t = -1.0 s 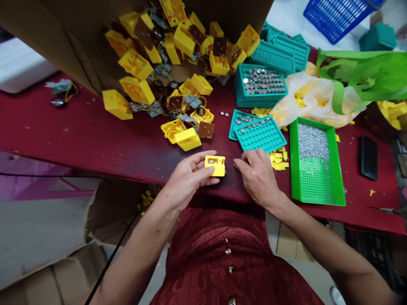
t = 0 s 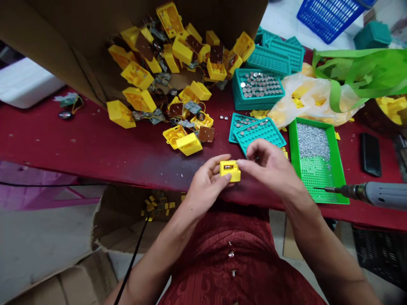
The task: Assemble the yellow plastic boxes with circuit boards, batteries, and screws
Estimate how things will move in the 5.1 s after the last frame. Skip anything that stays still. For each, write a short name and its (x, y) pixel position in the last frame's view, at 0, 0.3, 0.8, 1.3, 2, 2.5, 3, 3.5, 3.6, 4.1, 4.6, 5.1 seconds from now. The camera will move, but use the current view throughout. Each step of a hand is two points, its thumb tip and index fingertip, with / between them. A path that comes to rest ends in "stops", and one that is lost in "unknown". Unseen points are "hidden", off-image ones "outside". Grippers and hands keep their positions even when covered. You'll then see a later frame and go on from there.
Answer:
yellow plastic box: (230, 171) (226, 170) (228, 162) (227, 163) (233, 171) (242, 169) (247, 175) (241, 170) (242, 170) (239, 170) (237, 170) (241, 170)
small yellow battery cover: hidden hidden hidden hidden hidden hidden hidden (271, 177) (271, 177) (261, 180) (267, 169) (248, 168)
silver button battery: (229, 168) (225, 165) (226, 158) (228, 162) (230, 168) (240, 165) (245, 171) (239, 166) (240, 166) (237, 167) (236, 166) hidden
silver button battery: hidden hidden (245, 128) (229, 162) (233, 167) (243, 165) (248, 171) (241, 166) (242, 166) (240, 166) (239, 167) hidden
left hand: (236, 173)/(231, 157) (230, 164)/(227, 156) (234, 164)/(227, 152) (236, 169)/(228, 153) (241, 173)/(235, 161) (252, 173)/(244, 160) (257, 177)/(249, 164) (249, 172)/(243, 161) (249, 172)/(243, 161) (248, 172)/(239, 160) (245, 172)/(237, 159) (248, 174)/(242, 157)
right hand: (238, 159)/(248, 157) (256, 136)/(252, 137) (246, 134)/(241, 138) (232, 162)/(233, 166) (251, 160)/(256, 160) (256, 169)/(248, 169) (256, 170)/(257, 171) (282, 166)/(277, 168) (278, 173)/(273, 176) (265, 181)/(261, 185) (270, 167)/(265, 164) (252, 169)/(251, 168)

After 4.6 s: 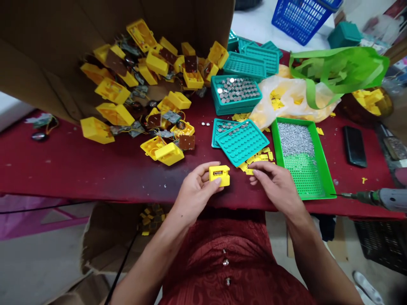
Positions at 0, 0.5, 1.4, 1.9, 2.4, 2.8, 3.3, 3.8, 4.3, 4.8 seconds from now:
yellow plastic box: (219, 176) (223, 175) (225, 182) (229, 186) (241, 175) (253, 180) (255, 178) stops
small yellow battery cover: (249, 172) (228, 174) (226, 179) (229, 184) (242, 173) (254, 177) (255, 176) stops
grey electric screwdriver: (388, 199) (388, 199) (388, 199) (388, 199) (388, 199) outside outside (403, 144) (400, 145) (396, 147)
left hand: (226, 178)/(220, 165) (230, 180)/(224, 163) (231, 183)/(229, 172) (235, 191)/(233, 176) (249, 181)/(238, 164) (261, 184)/(249, 169) (263, 181)/(252, 167) stops
right hand: (252, 170)/(248, 167) (232, 174)/(233, 173) (228, 178)/(227, 174) (230, 184)/(233, 179) outside outside (352, 154)/(353, 145) (345, 151)/(344, 140) (348, 152)/(343, 141) (338, 148)/(339, 137)

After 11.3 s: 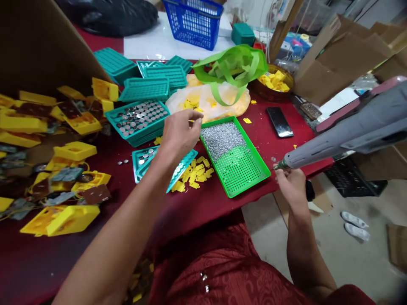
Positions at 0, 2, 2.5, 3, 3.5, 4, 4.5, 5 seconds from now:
green tray of screws: (233, 155) (225, 135) (251, 148) (249, 155) (250, 155) (252, 154) (251, 153) (251, 158)
right hand: (275, 168)/(278, 172) (256, 145)/(257, 144) unknown

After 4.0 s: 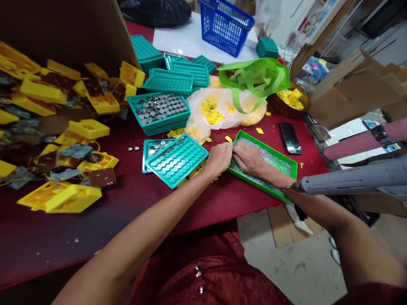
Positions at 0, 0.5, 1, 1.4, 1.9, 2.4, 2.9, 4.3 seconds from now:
right hand: (234, 155)/(235, 157) (239, 171)/(231, 162) unknown

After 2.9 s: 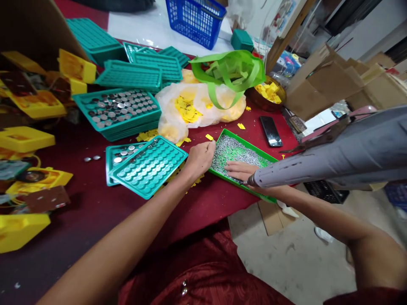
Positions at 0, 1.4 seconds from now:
right hand: (240, 179)/(226, 177) (219, 160)/(214, 153)

